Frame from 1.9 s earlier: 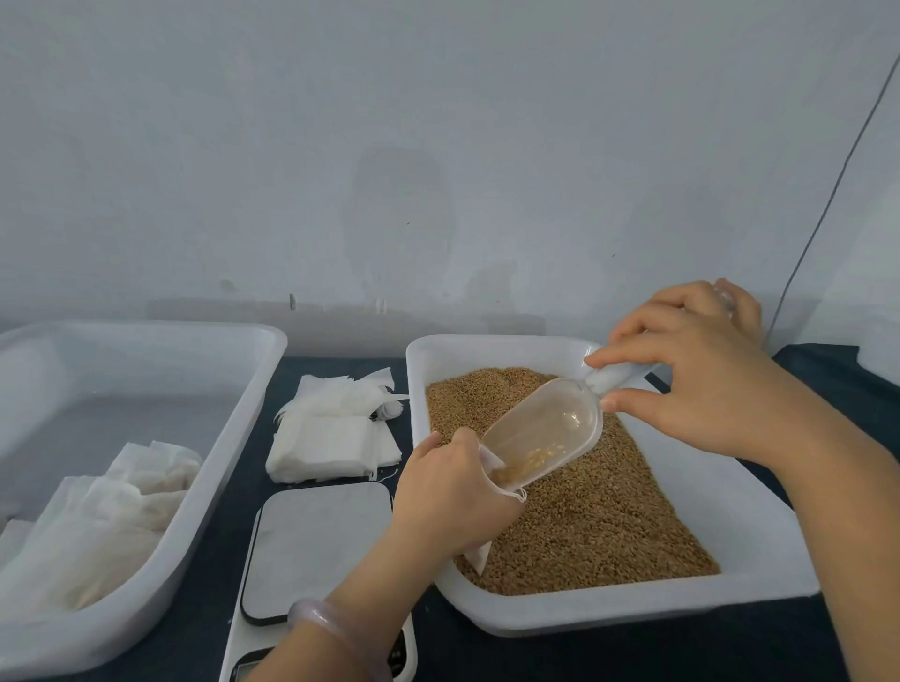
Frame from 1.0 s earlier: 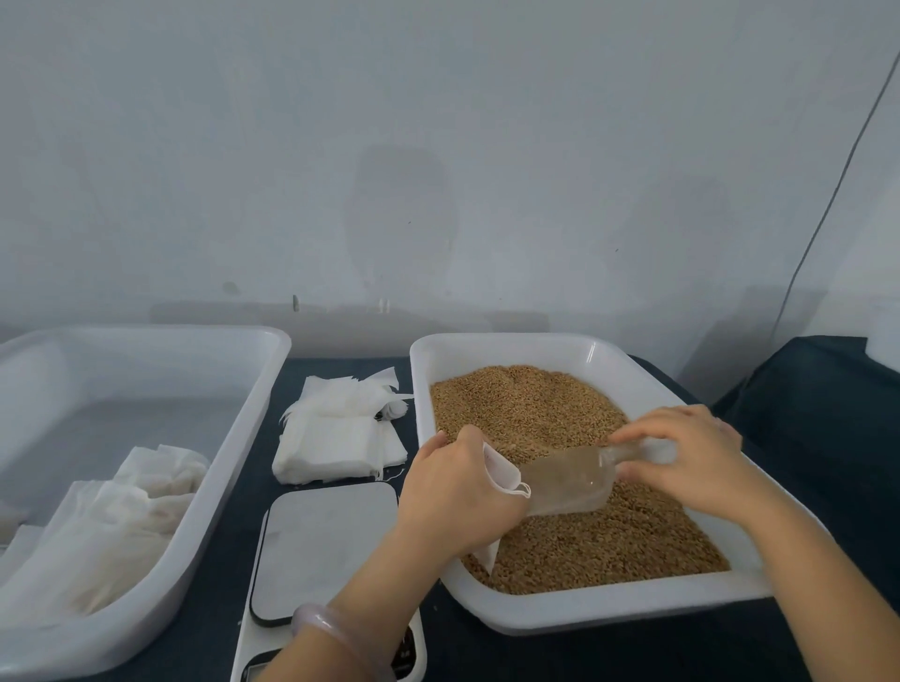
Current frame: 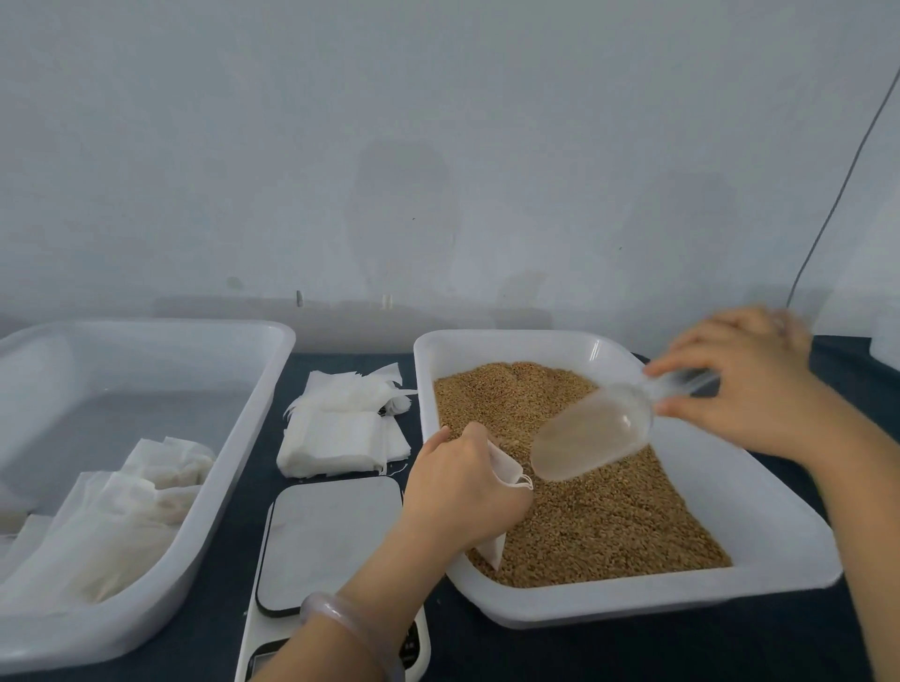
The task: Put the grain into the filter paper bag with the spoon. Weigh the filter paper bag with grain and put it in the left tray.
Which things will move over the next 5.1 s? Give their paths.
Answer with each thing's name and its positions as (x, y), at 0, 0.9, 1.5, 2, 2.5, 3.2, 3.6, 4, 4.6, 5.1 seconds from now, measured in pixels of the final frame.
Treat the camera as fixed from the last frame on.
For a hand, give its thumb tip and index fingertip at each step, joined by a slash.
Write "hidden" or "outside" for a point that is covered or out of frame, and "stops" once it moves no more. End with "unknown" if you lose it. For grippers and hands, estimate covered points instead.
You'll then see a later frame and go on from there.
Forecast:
clear plastic scoop: (623, 416) (590, 407) (595, 427) (550, 492) (561, 495) stops
white filter paper bag: (501, 499) (500, 502) (491, 494) (430, 416) (358, 437) (335, 505) (335, 525) (336, 525) (329, 510) (328, 504)
left hand: (522, 469)/(497, 444) (524, 473)/(497, 449) (499, 435)/(495, 442) (469, 360)/(445, 375) (364, 475)/(350, 401) (322, 501)/(325, 500) (304, 506)/(336, 516) (316, 512)/(330, 523) (327, 503)/(329, 476) (321, 481)/(324, 470)
right hand: (639, 405)/(635, 375) (619, 399)/(609, 364) (612, 429)/(611, 400) (559, 479)/(561, 450) (333, 467)/(334, 445) (364, 482)/(356, 496) (369, 493)/(348, 512) (370, 500)/(360, 519) (322, 535)/(326, 464) (326, 520)/(323, 456)

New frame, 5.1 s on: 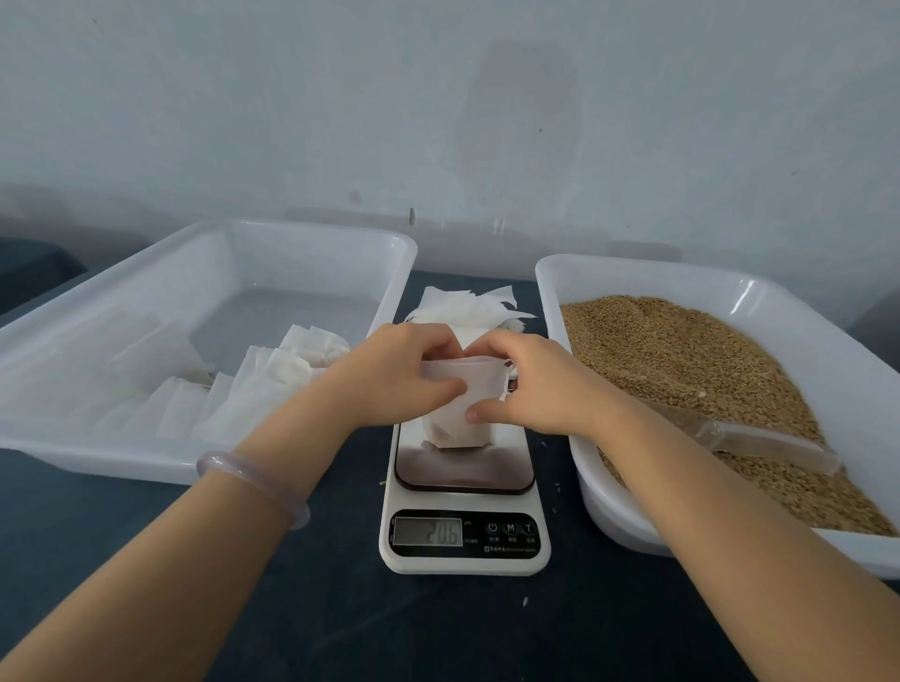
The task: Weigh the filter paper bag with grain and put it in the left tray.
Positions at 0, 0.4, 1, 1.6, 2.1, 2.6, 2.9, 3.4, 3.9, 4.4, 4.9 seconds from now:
clear plastic scoop: (706, 433) (706, 433) (706, 433) (706, 433) (704, 420) (699, 432) (772, 401) (875, 287) (851, 271) (837, 278) (834, 289)
white filter paper bag: (461, 402) (462, 402) (485, 357) (464, 357) (585, 332) (584, 334) (616, 332) (644, 341) stops
left hand: (456, 380)/(460, 371) (461, 378)/(454, 380) (487, 450)/(501, 332) (464, 402)/(474, 383) (607, 405)/(596, 335) (597, 396)/(590, 338) (601, 378)/(601, 336) (636, 385)/(625, 334) (635, 382)/(624, 342) stops
right hand: (460, 416)/(457, 358) (460, 405)/(469, 350) (494, 299)/(488, 337) (645, 374)/(631, 360) (757, 423)/(730, 404) (731, 425)/(714, 399) (820, 404)/(799, 371) outside outside outside/(893, 219) outside/(892, 230)

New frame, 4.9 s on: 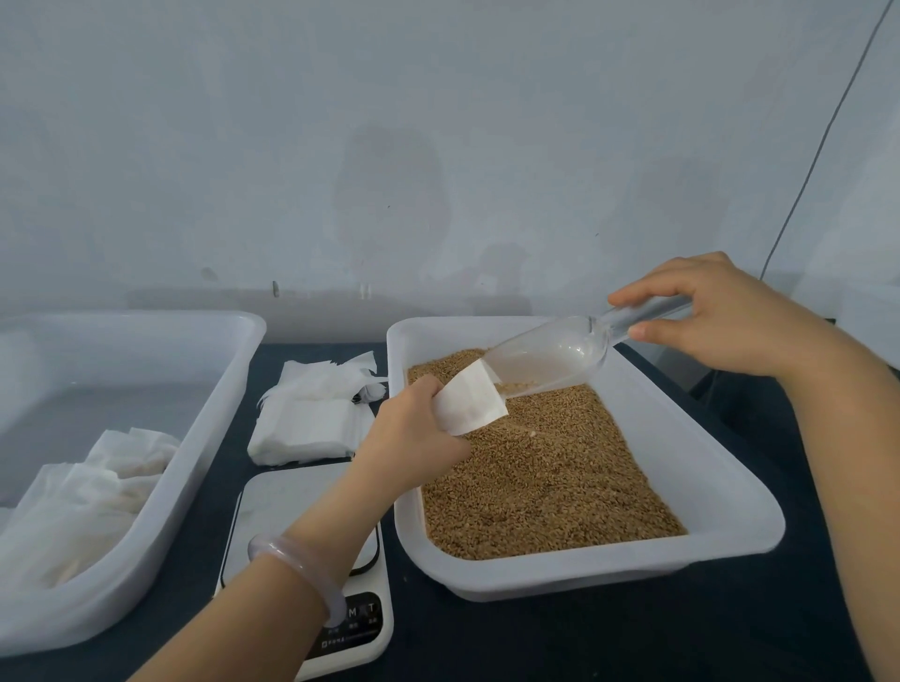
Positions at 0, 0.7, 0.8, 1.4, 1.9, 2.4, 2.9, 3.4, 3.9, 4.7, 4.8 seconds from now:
clear plastic scoop: (574, 346) (519, 455) (511, 460) (503, 479) stops
white filter paper bag: (464, 402) (358, 400) (338, 393) (280, 436) (290, 480) (296, 497) (291, 487) (292, 482) (293, 482) (282, 464) (285, 468)
left hand: (462, 439)/(449, 405) (371, 364)/(408, 387) (351, 355)/(403, 378) (300, 393)/(342, 401) (284, 473)/(262, 477) (296, 473)/(282, 480) (284, 485)/(270, 468) (276, 449)/(281, 440) (276, 452)/(282, 441) (282, 473)/(284, 438) (291, 490)/(280, 464)
right hand: (622, 323)/(602, 298) (555, 452)/(542, 433) (550, 462)/(538, 444) (281, 436)/(290, 439) (295, 473)/(312, 488) (300, 499)/(322, 491) (288, 507)/(310, 485) (275, 490)/(293, 417) (278, 489)/(295, 422) (288, 459)/(297, 447) (284, 453)/(293, 450)

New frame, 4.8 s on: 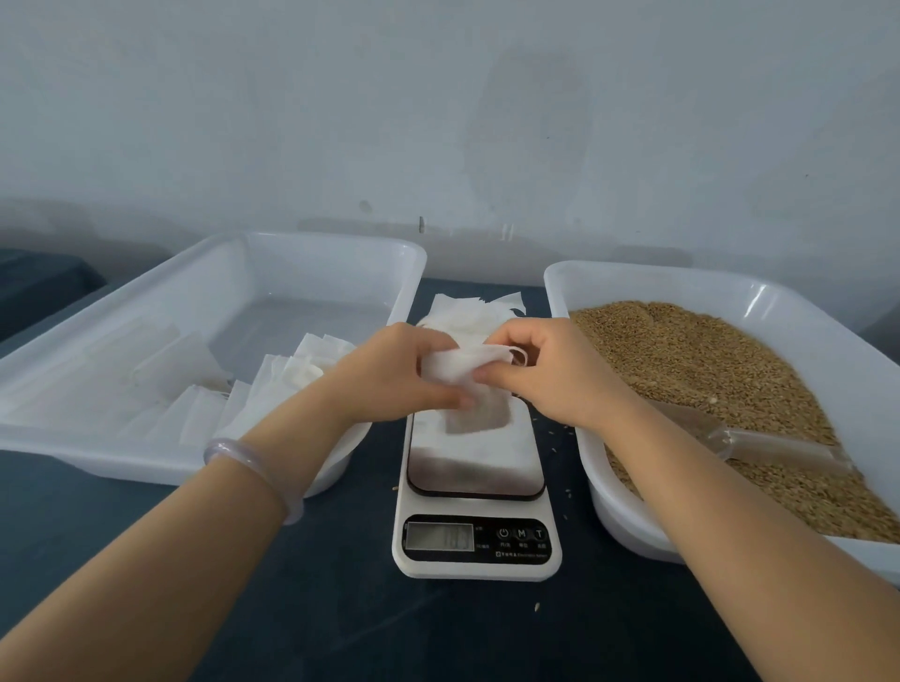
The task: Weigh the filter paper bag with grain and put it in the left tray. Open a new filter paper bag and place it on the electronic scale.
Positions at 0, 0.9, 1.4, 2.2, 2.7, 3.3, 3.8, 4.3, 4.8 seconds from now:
white filter paper bag: (468, 387) (238, 329) (216, 412) hidden hidden hidden hidden hidden hidden
white filter paper bag: hidden hidden hidden hidden hidden (496, 329) (494, 344) (479, 381) (483, 388)
left hand: (471, 408)/(461, 383) (227, 304)/(214, 315) (211, 380)/(206, 390) (259, 262)/(268, 262) (468, 336)/(466, 336) (478, 380)/(482, 264) (505, 348)/(453, 365) (517, 370)/(477, 374) (506, 400)/(521, 373)
right hand: (468, 373)/(480, 371) (239, 299)/(228, 306) (221, 377)/(221, 372) (293, 263)/(274, 257) (484, 367)/(484, 367) (514, 303)/(510, 305) (546, 290)/(544, 299) (502, 363)/(519, 369) (509, 361)/(520, 382)

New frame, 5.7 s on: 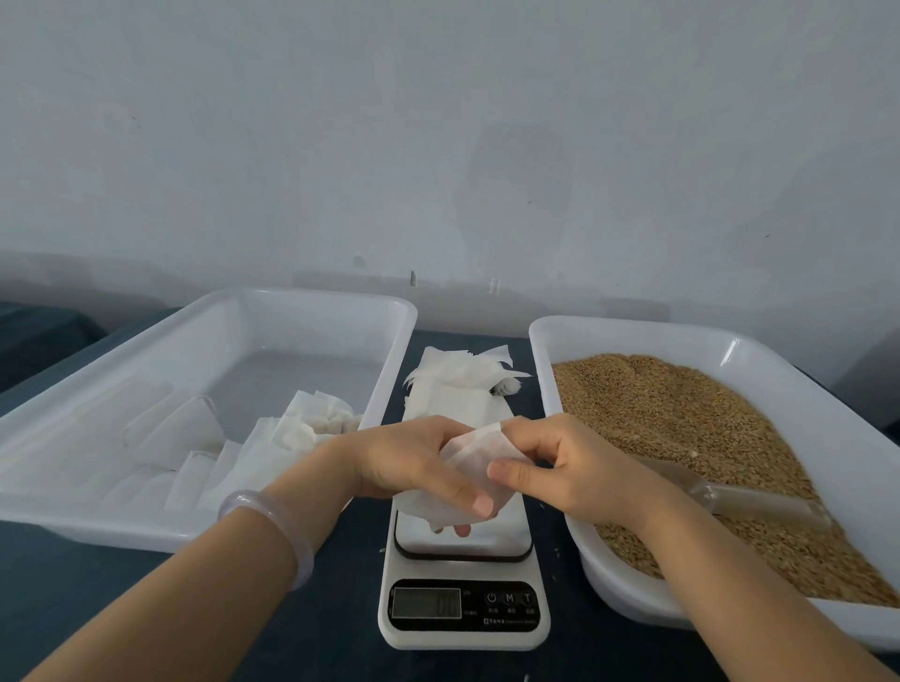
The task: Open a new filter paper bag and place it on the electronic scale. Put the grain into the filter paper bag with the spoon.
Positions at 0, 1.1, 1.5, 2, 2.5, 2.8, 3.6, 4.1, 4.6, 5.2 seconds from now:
clear plastic scoop: (700, 494) (689, 496) (707, 469) (688, 480) (705, 483) (702, 495) (789, 480) (836, 409) (833, 392) (853, 395)
white filter paper bag: (461, 477) (456, 466) (457, 463) (461, 463) (463, 462) (488, 450) (634, 428) (633, 432) stops
left hand: (491, 511)/(510, 487) (504, 475)/(508, 454) (508, 479)/(506, 471) (502, 487)/(494, 477) (501, 490)/(494, 475) (542, 470)/(532, 449) (677, 446)/(647, 403) (685, 455)/(643, 406) (694, 458)/(642, 412) (700, 466)/(644, 413)
right hand: (482, 461)/(487, 485) (770, 540)/(752, 504) (791, 478)/(773, 451) (737, 480)/(714, 441) (772, 489)/(753, 456) (759, 485)/(738, 456) (828, 477)/(811, 452) (874, 397)/(869, 377) (876, 362)/(870, 341) (886, 375)/(887, 351)

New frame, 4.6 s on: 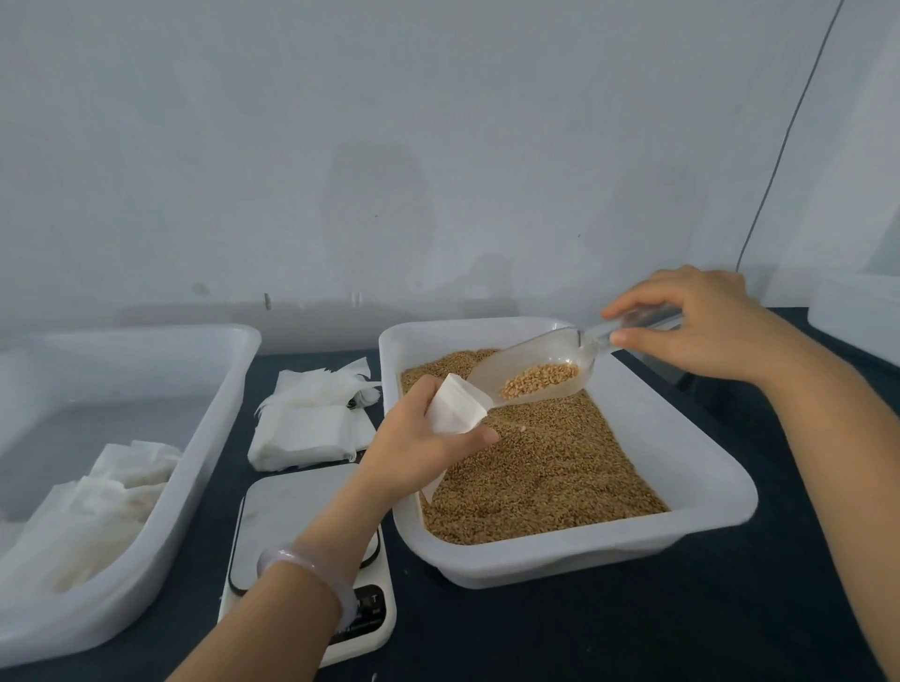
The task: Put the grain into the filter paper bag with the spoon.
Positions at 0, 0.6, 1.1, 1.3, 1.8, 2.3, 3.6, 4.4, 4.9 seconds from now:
clear plastic scoop: (562, 360) (573, 361) (532, 368) (530, 366) (532, 355) (513, 452) (542, 362) (532, 344) (507, 460)
white filter paper bag: (453, 419) (456, 422) (457, 438) (459, 439) (455, 435) (438, 427) (452, 439) (455, 438) (445, 430)
left hand: (499, 433)/(462, 400) (503, 438)/(462, 402) (503, 440)/(460, 409) (506, 443)/(464, 413) (477, 430)/(452, 406) (465, 420)/(443, 403) (483, 434)/(451, 415) (479, 431)/(448, 412) (468, 422)/(445, 404)
right hand: (605, 331)/(598, 316) (611, 341)/(605, 322) (567, 337)/(550, 313) (562, 327)/(543, 302) (574, 325)/(562, 300) (529, 421)/(516, 395) (584, 335)/(575, 317) (578, 311)/(570, 291) (524, 439)/(517, 420)

